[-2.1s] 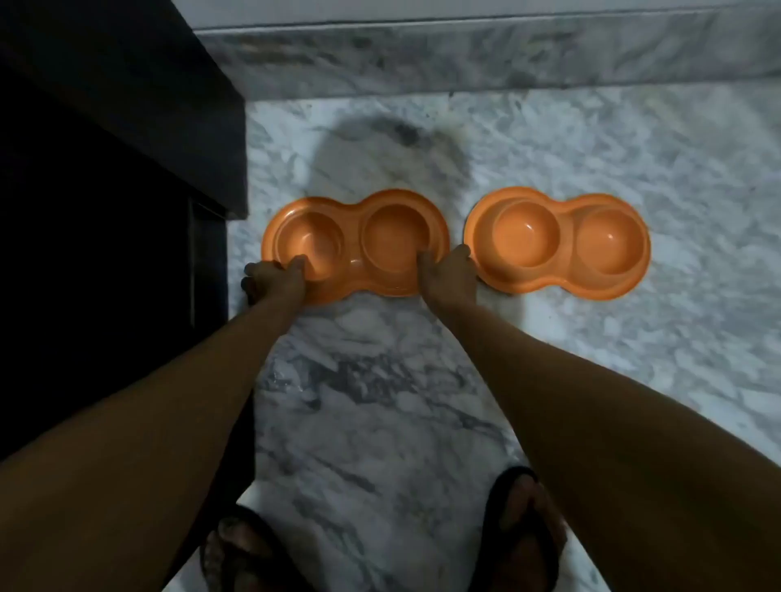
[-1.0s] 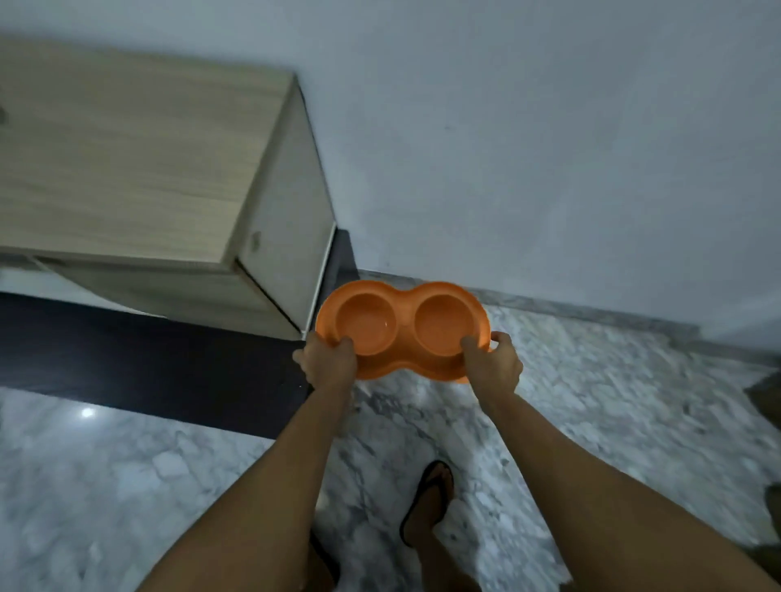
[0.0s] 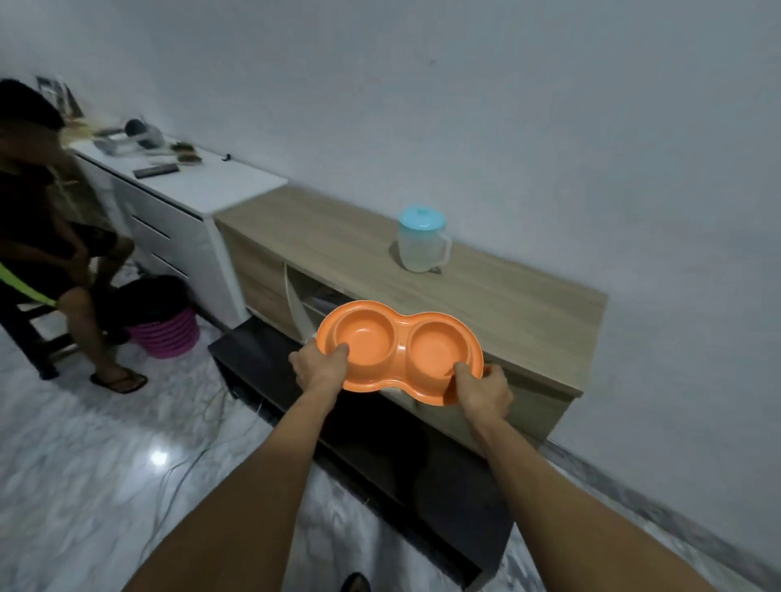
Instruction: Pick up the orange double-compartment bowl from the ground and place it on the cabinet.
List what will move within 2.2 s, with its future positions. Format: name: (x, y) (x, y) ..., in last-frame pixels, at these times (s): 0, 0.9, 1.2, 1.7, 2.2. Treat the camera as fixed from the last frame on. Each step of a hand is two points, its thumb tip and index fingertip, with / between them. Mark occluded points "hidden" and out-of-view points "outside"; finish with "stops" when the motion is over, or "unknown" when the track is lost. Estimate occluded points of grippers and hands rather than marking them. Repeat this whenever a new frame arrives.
orange double pet bowl: (400, 353) (328, 225) (343, 225) (349, 230) (339, 223)
left hand: (345, 343)/(332, 348) (302, 218)/(297, 223) (320, 217)/(316, 222) (330, 220)/(321, 229) (314, 217)/(301, 226)
right hand: (459, 361)/(472, 370) (361, 230)/(377, 242) (372, 231)/(384, 246) (380, 241)/(390, 258) (366, 246)/(377, 266)

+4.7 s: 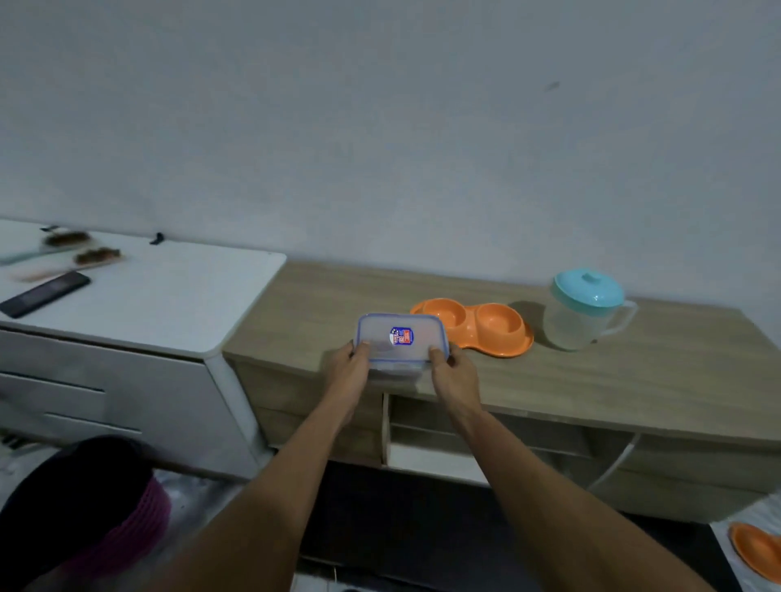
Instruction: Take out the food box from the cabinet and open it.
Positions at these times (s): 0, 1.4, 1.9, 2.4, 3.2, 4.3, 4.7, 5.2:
clear plastic food box: (400, 354) (365, 319) (364, 316) (362, 316) (362, 313) (362, 306) stops
blue-rimmed food box lid with label: (402, 336) (368, 313) (368, 309) (366, 311) (367, 306) (379, 270) (382, 281) (381, 280)
left hand: (367, 344)/(377, 343) (335, 279)/(334, 298) (337, 276)/(332, 293) (365, 308)/(351, 319) (367, 300)/(341, 309) (336, 308)/(344, 312) (338, 307)/(345, 313) (336, 301)/(345, 311)
right hand: (433, 346)/(430, 341) (399, 289)/(401, 307) (399, 287)/(406, 300) (363, 276)/(369, 292) (374, 278)/(386, 281) (403, 271)/(404, 265) (410, 283)/(406, 280) (385, 282)/(390, 290)

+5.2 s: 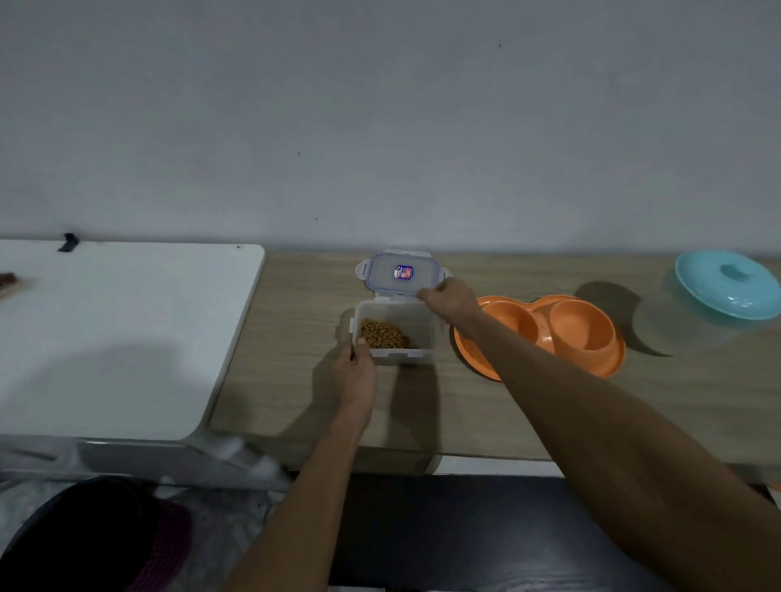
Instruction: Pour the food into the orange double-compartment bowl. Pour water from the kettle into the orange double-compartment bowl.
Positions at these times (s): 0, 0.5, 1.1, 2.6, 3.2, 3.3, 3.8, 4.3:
clear plastic food box: (394, 332) (407, 321) (572, 296) (570, 292) (503, 260) (497, 262) (492, 267) (491, 267)
left hand: (360, 339)/(372, 344) (351, 331)/(361, 342) (503, 361)/(466, 324) (497, 369)/(466, 332) (493, 365)/(461, 325) (492, 366)/(461, 325) (495, 368)/(465, 327) (595, 355)/(548, 306)
right hand: (421, 292)/(426, 299) (438, 314)/(447, 316) (592, 282)/(615, 303) (611, 285)/(627, 297) (536, 251)/(542, 260) (531, 252)/(531, 262) (533, 257)/(534, 272) (701, 193)/(689, 215)

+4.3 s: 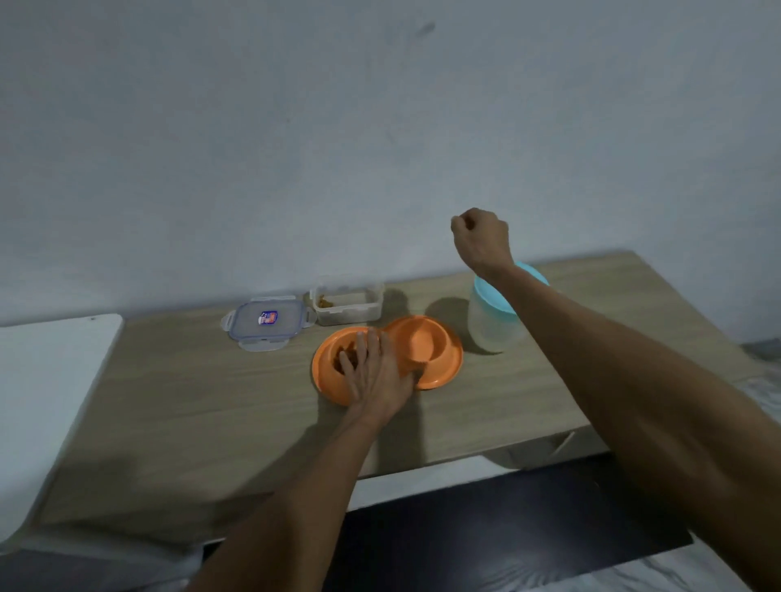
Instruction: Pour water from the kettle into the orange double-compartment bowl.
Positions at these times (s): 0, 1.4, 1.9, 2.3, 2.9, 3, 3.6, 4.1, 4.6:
plastic pitcher with blue lid: (502, 310) (484, 282) (473, 290) (472, 294) (474, 297) stops
right hand: (462, 221)/(461, 239) (513, 246)/(524, 259) (486, 251)/(501, 260) stops

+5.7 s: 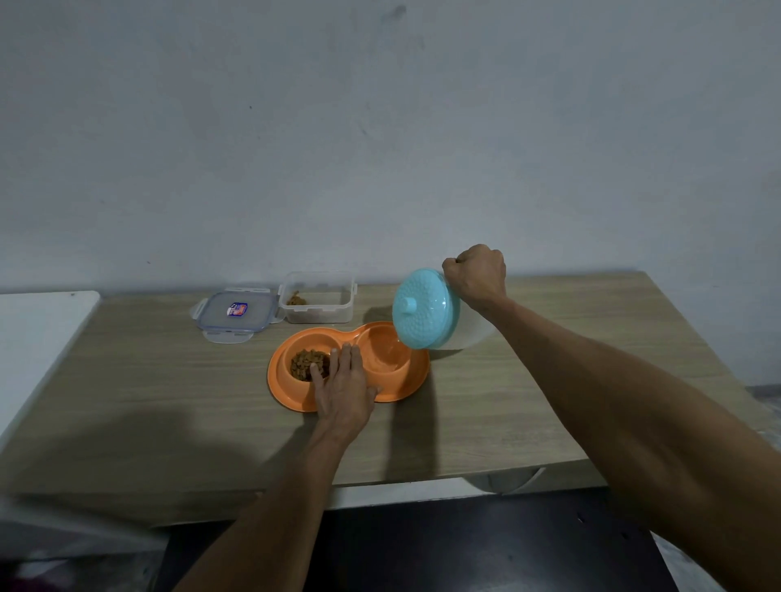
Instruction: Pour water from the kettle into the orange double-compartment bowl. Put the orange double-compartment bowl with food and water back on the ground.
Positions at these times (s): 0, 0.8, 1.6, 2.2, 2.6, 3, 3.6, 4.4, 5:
orange double pet bowl: (349, 365) (349, 365) (350, 364) (358, 387) (479, 429) (772, 549) outside outside (658, 479)
plastic pitcher with blue lid: (441, 310) (461, 303) stops
left hand: (378, 383)/(352, 341) (376, 383)/(352, 341) (302, 355)/(267, 372) (303, 383)/(288, 391) (424, 414)/(404, 415) (701, 514)/(646, 502) outside outside (632, 479)/(637, 484)
right hand: (459, 266)/(471, 278) (495, 286)/(504, 291) (425, 344)/(444, 361) (410, 383)/(441, 396) (549, 447)/(573, 465) outside outside outside (690, 484)/(697, 487)

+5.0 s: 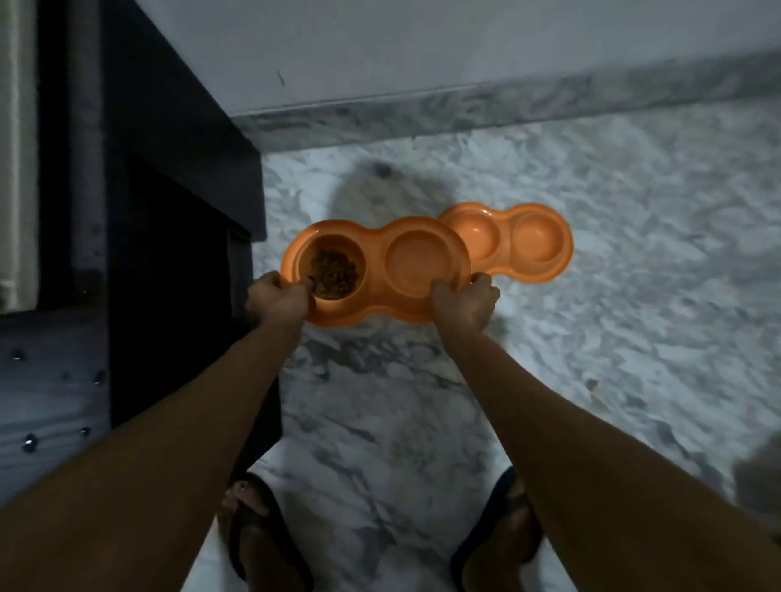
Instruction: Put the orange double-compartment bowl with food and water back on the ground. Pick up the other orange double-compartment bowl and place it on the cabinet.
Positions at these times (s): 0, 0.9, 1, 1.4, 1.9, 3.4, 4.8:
orange double pet bowl: (376, 271) (355, 280) (356, 278) (356, 278) (356, 278) (356, 278) hidden
left hand: (310, 276)/(294, 288) (304, 280)/(286, 284) (306, 267)/(278, 267) (451, 230)/(418, 224) (458, 233)/(435, 227) unknown
right hand: (438, 279)/(464, 282) (406, 283)/(429, 284) (428, 273)/(446, 279) (544, 250)/(577, 263) (573, 249)/(590, 255) unknown

